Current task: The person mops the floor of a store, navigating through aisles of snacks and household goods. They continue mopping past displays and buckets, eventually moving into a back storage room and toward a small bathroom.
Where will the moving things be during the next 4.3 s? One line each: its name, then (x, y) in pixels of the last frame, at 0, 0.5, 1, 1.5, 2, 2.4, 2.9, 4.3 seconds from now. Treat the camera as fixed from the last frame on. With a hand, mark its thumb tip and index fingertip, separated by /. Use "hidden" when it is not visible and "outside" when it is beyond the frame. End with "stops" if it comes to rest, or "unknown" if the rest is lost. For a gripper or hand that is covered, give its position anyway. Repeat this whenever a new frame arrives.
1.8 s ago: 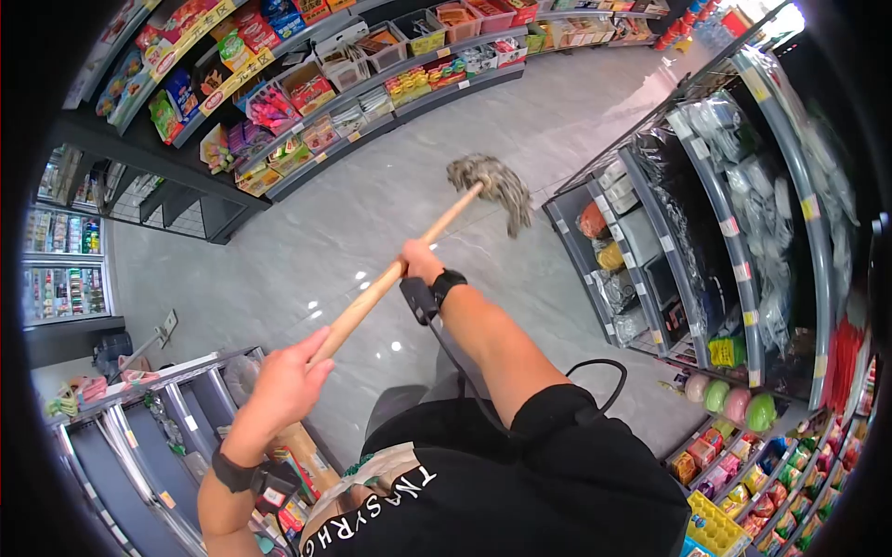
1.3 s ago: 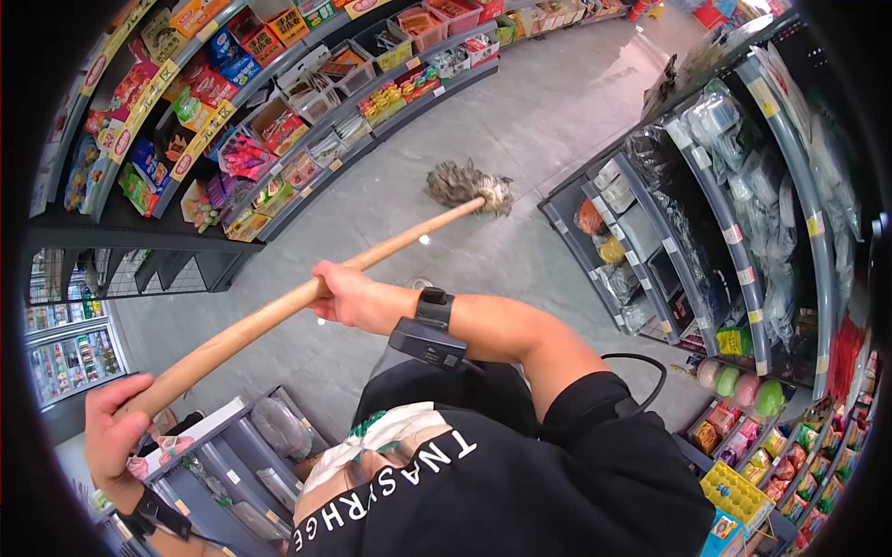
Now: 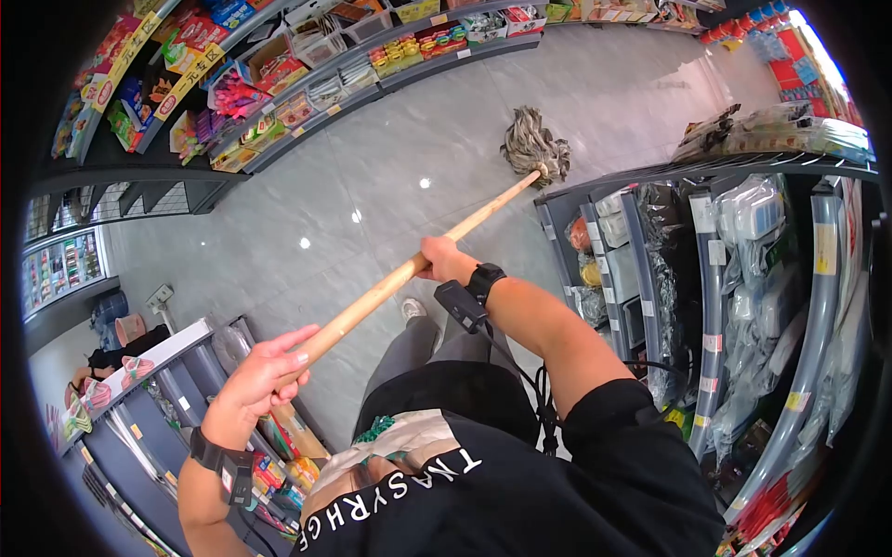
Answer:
string mop with wooden handle: (464, 228) (408, 263) (393, 283) (386, 285) (399, 301) (388, 306) (379, 337) (435, 264)
left hand: (304, 363)/(312, 336) (280, 411)/(287, 386) (278, 426)/(284, 402) (276, 423)/(284, 399) (282, 430)/(290, 408) (262, 428)/(272, 407) (272, 457)/(281, 437) (299, 419)/(298, 388)
right hand: (422, 244)/(417, 252) (377, 284)/(380, 285) (372, 293)/(369, 302) (373, 286)/(376, 292) (382, 303)/(386, 302) (376, 299)/(373, 306) (377, 321)/(380, 324) (388, 282)/(390, 284)

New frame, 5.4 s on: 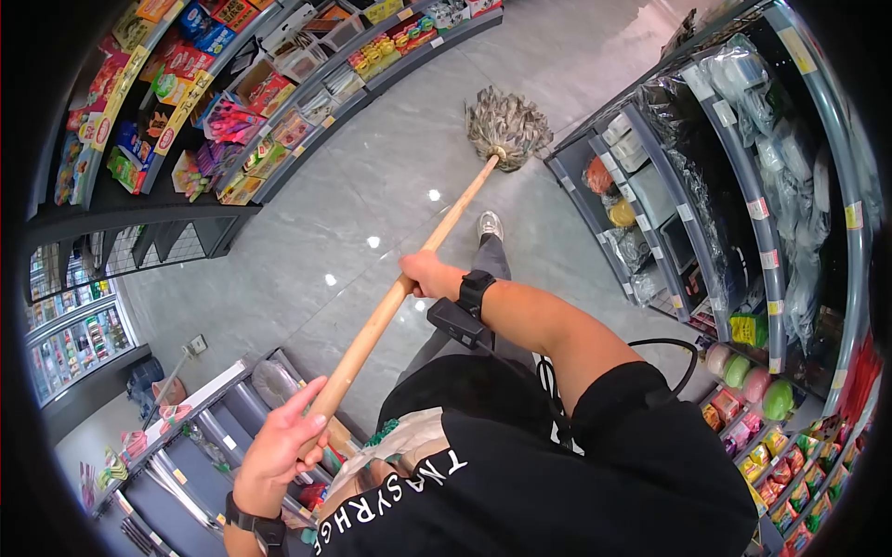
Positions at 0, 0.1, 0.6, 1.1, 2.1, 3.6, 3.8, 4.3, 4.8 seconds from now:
string mop with wooden handle: (442, 231) (448, 217) (461, 234) (472, 222) (331, 319) (492, 45) outside outside outside
left hand: (323, 416)/(322, 381) (335, 400)/(333, 366) (334, 411)/(337, 373) (337, 404)/(338, 370) outside/(167, 537) outside unknown
right hand: (406, 260)/(407, 267) (409, 253)/(410, 260) (421, 276)/(427, 278) (422, 255)/(422, 268) (254, 334)/(263, 342) (431, 83)/(428, 87) (427, 41)/(424, 46) outside/(473, 2) (581, 4)/(579, 8)

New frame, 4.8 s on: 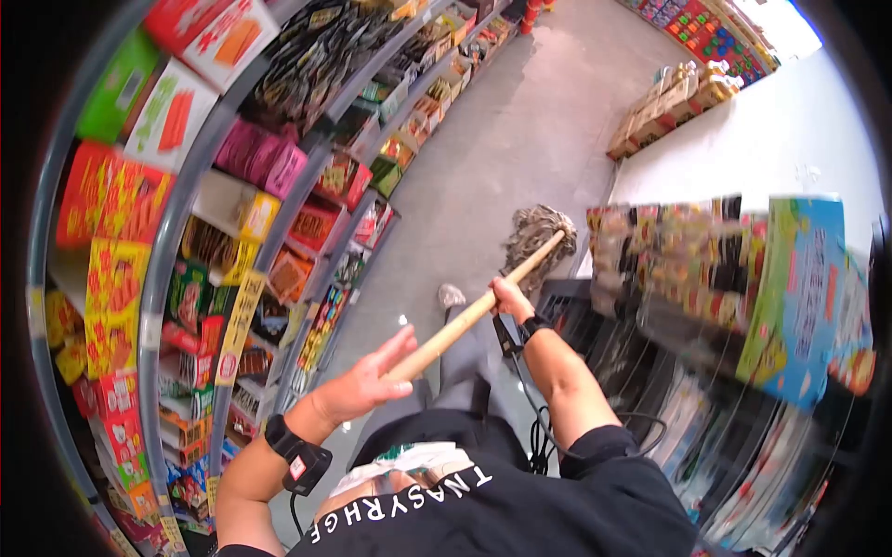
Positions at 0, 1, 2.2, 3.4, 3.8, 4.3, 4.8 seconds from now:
string mop with wooden handle: (513, 277) (465, 158) (529, 33) (512, 101) (596, 78) (578, 52) (609, 17)
left hand: (411, 389)/(412, 338) (356, 233)/(366, 232) (508, 34)/(501, 45) (416, 86)/(405, 106) (566, 45)/(551, 52) outside outside
right hand: (490, 282)/(489, 287) (429, 198)/(433, 206) (505, 71)/(504, 68) (456, 135)/(455, 146) (544, 104)/(544, 106) (529, 56)/(524, 61) (574, 32)/(570, 36)

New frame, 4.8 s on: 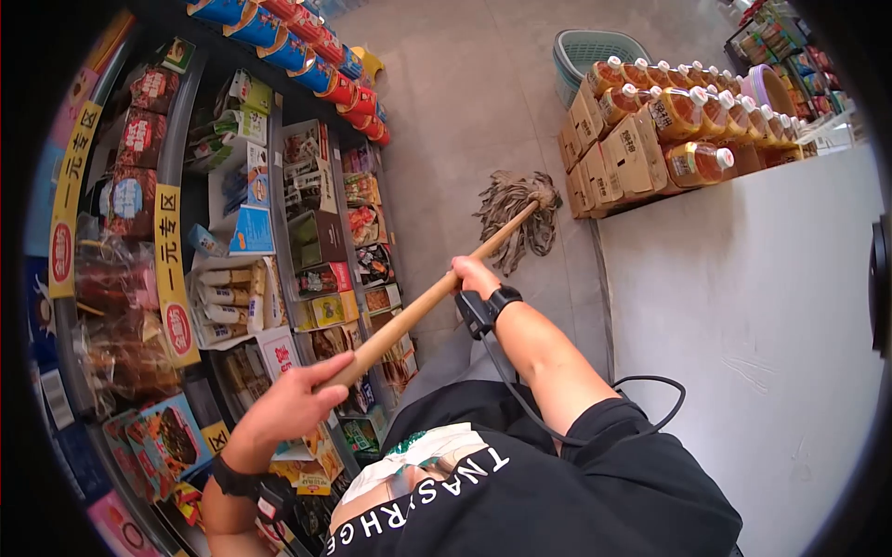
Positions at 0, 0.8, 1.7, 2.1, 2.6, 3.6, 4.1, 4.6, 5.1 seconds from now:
string mop with wooden handle: (484, 251) (487, 36) (548, 51) (552, 72) (536, 12) (540, 25) (539, 22) (551, 61) (535, 19)
left hand: (344, 395)/(349, 360) outside outside outside outside outside outside outside outside
right hand: (454, 263)/(452, 268) (454, 59)/(449, 59) (540, 97)/(537, 98) (539, 88)/(532, 86) (530, 23)/(528, 24) (518, 39)/(519, 42) (517, 39)/(518, 41) (529, 87)/(528, 88) (520, 8)/(520, 11)

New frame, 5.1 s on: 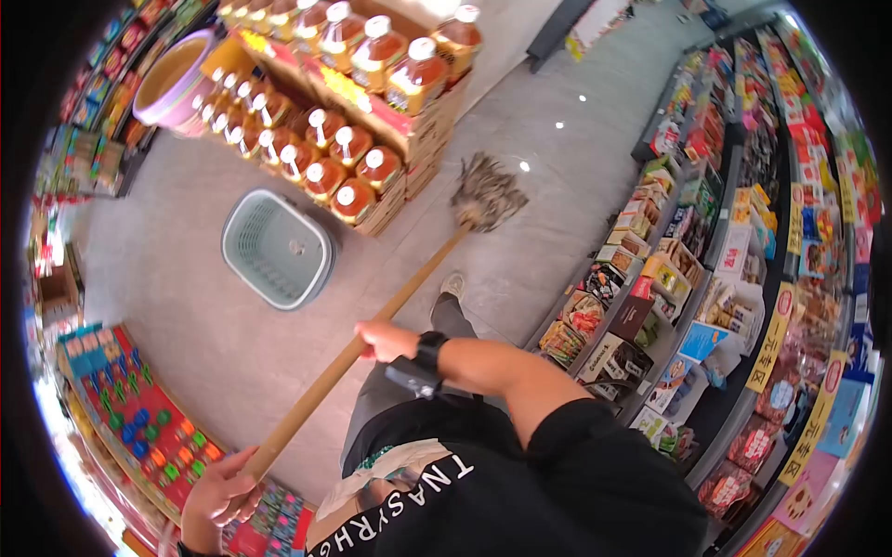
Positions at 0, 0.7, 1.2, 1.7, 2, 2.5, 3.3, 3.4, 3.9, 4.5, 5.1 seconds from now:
string mop with wooden handle: (404, 294) (591, 153) (671, 88) (700, 60) (706, 45) (704, 26) (697, 18) (689, 20) (662, 33) (643, 32) (698, 16)
left hand: (258, 479)/(263, 449) (507, 196)/(494, 187) (653, 101)/(646, 102) (690, 63)/(689, 66) (697, 49)/(696, 50) (696, 25)/(697, 27) outside (697, 2)/(685, 1) (694, 23)/(686, 18) (702, 18)/(688, 12) (693, 19)/(690, 18)
right hand: (360, 340)/(361, 338) (586, 207)/(583, 212) (680, 235)/(677, 236) (699, 144)/(698, 145) (702, 94)/(701, 96) (704, 73)/(703, 74) (676, 22)/(673, 22) (667, 24)/(666, 26) (656, 27)/(661, 34) (633, 31)/(629, 34) (691, 21)/(686, 23)

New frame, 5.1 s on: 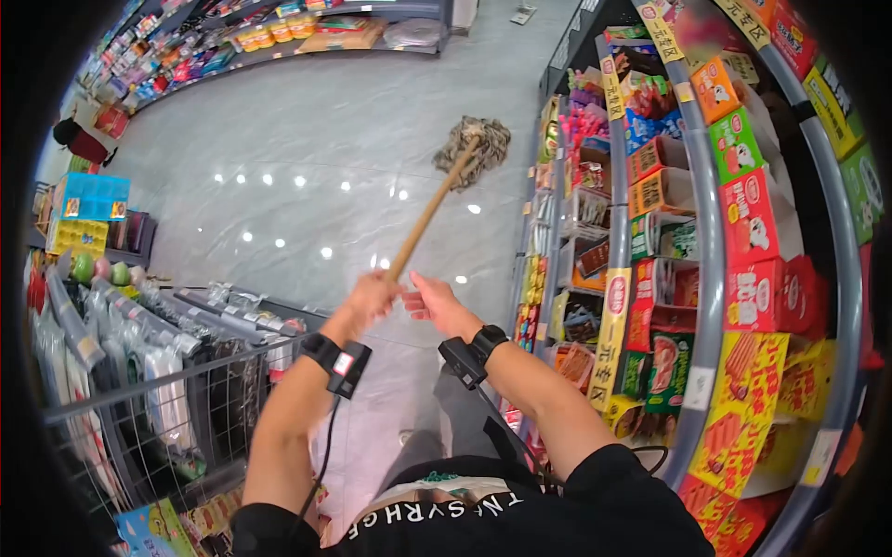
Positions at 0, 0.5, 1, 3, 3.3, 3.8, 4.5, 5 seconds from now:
string mop with wooden handle: (428, 212) (424, 175) (457, 84) (309, 86) (319, 75) (398, 3) (363, 47) (370, 26)
left hand: (399, 298)/(397, 293) (242, 265)/(263, 220) (332, 11)/(354, 13) (299, 21)/(267, 41) (335, 21)/(312, 31) outside (264, 32)/(251, 42) outside
right hand: (412, 275)/(408, 289) (404, 205)/(381, 216) (432, 126)/(427, 127) (285, 150)/(286, 153) (303, 135)/(305, 139) (379, 38)/(381, 39) (320, 70)/(325, 77) (335, 65)/(343, 64)

